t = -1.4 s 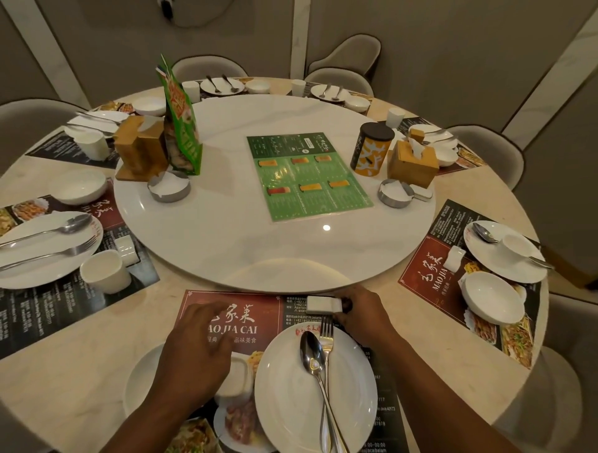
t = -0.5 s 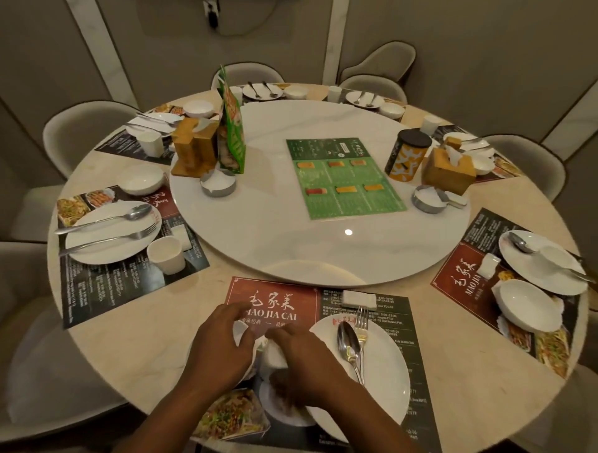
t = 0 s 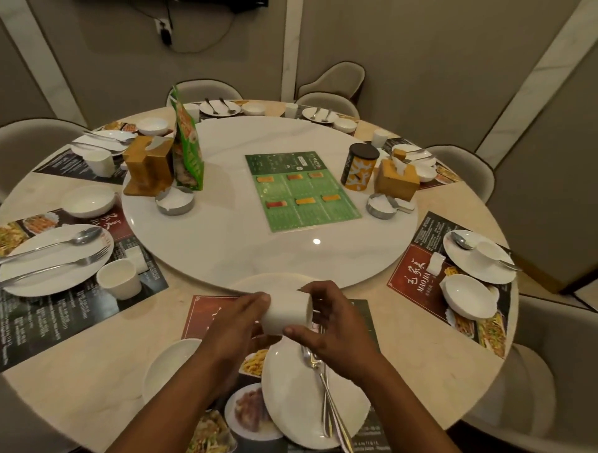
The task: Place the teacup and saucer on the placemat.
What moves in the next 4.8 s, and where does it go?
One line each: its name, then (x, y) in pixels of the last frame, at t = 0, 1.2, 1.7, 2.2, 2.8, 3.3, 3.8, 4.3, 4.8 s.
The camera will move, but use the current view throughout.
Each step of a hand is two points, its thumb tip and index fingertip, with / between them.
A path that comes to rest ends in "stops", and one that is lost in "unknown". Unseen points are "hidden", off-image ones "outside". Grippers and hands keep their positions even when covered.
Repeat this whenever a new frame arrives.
white teacup: (286, 312) (362, 311) stops
small white bowl: (172, 371) (172, 371) (167, 375) (185, 324) (204, 307) (205, 306) (211, 311) stops
white plate with red logo: (313, 392) (313, 392) (313, 392) (313, 392) (313, 392) (313, 392) (313, 383) (301, 389) (286, 389)
left hand: (266, 296)/(270, 294) (218, 330)/(208, 304) (159, 360)/(152, 342) (172, 330)/(182, 313) (178, 310)/(189, 291) (188, 303)/(193, 287) (269, 374)/(265, 355) (246, 396)/(254, 363) (232, 395)/(242, 363)
right hand: (285, 333)/(302, 291) (353, 333)/(366, 294) (229, 345)/(231, 329) (232, 327)/(234, 314) (235, 308)/(238, 297) (261, 312)/(261, 305) (367, 370)/(368, 364) (352, 385)/(354, 374) (337, 383)/(338, 372)

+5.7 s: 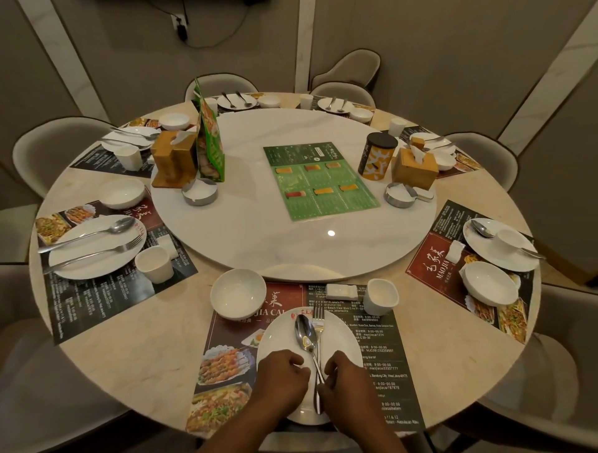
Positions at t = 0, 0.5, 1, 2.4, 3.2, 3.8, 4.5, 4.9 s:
metal spoon: (312, 355) (300, 359) (288, 359) (287, 361) (285, 349) stops
left hand: (309, 366)/(306, 359) (302, 364)/(306, 374) (292, 363)/(297, 373) (290, 364)/(285, 386) (261, 362)/(266, 353) (262, 355)/(264, 343) stops
right hand: (322, 386)/(326, 374) (314, 363)/(323, 360) (314, 352)/(316, 331) (323, 368)/(318, 346) (361, 360)/(359, 344) (363, 354)/(360, 344) (363, 354)/(360, 341) (362, 355)/(361, 339)

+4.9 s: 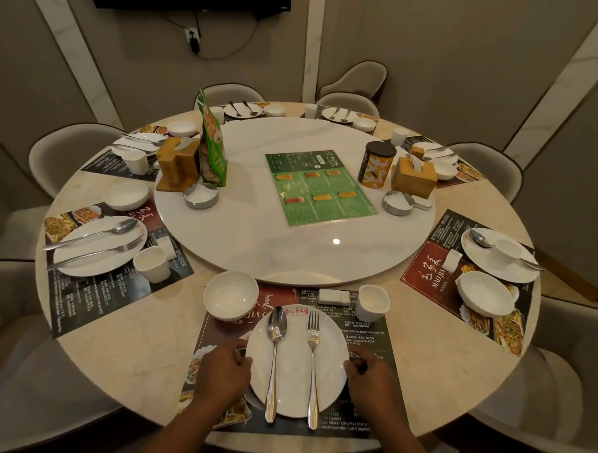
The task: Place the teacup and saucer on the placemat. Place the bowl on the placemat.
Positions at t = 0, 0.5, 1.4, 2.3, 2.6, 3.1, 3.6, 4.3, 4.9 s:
white ceramic chopstick rest: (451, 261) (451, 261) (451, 261) (451, 261) (451, 261) (451, 263) (447, 262) (443, 227) (440, 228)
left hand: (249, 356)/(251, 344) (241, 367)/(244, 358) (337, 451)/(336, 423) (546, 338)/(506, 310) (513, 288)/(475, 271) (480, 276)/(451, 266) (488, 280)/(462, 270) (492, 252)/(475, 238) (490, 258)/(473, 243)
right hand: (349, 359)/(349, 344) (350, 378)/(348, 364) outside (589, 312)/(572, 298) (538, 261)/(524, 246) (468, 266)/(450, 251) (463, 261)/(447, 253) (454, 230)/(440, 223) (450, 230)/(436, 223)

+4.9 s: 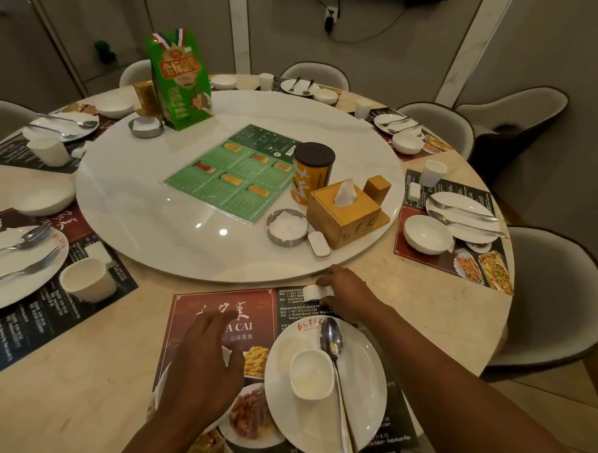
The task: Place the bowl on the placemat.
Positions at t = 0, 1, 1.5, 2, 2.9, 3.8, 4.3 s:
small white bowl: (194, 386) (194, 386) (194, 386) (209, 385) (187, 317) (190, 311) (190, 311)
left hand: (242, 349)/(236, 310) (210, 362)/(193, 322) (258, 376)/(254, 331) (213, 375)/(206, 338) (154, 326)/(169, 292) (229, 382)/(237, 358) (261, 402)/(267, 361)
right hand: (320, 301)/(316, 281) (321, 305)/(317, 280) (307, 353)/(315, 319) (268, 401)/(289, 328) (162, 356)/(199, 285) (360, 332)/(365, 323) (372, 384)/(366, 353)

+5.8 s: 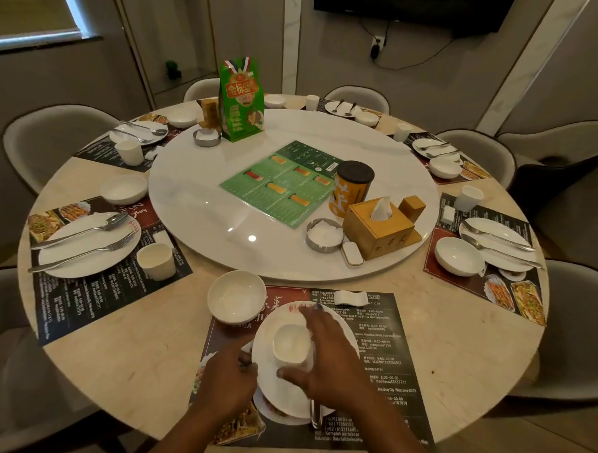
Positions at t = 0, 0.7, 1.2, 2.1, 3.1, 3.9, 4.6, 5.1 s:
white teacup: (292, 346) (384, 301) (388, 313) stops
metal spoon: (315, 374) (315, 374) (315, 374) (315, 374) (321, 354) (285, 358) (284, 354) (283, 354)
metal fork: hidden hidden hidden hidden (321, 373) (317, 355) stops
left hand: (261, 360)/(267, 351) (279, 361)/(278, 327) (289, 363)/(286, 329) (295, 369)/(292, 334) (300, 356)/(304, 344) (288, 349)/(293, 357) (287, 342)/(286, 348) (287, 342)/(286, 346)
right hand: (278, 371)/(298, 306) (373, 317)/(389, 279) (380, 327)/(391, 289) (384, 331)/(391, 289) (316, 354)/(322, 346) (306, 354)/(313, 334) (313, 360)/(316, 336) (315, 358)/(317, 334)

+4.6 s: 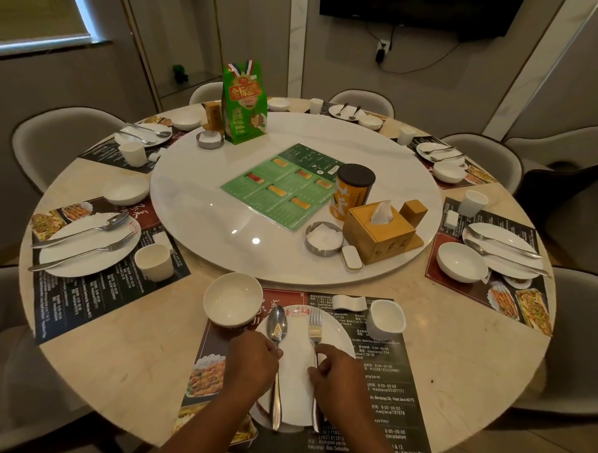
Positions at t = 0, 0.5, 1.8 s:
left hand: (281, 347)/(280, 353) (281, 346)/(280, 350) (253, 371)/(255, 353)
right hand: (307, 365)/(311, 341) (309, 364)/(312, 339) (356, 373)/(354, 366)

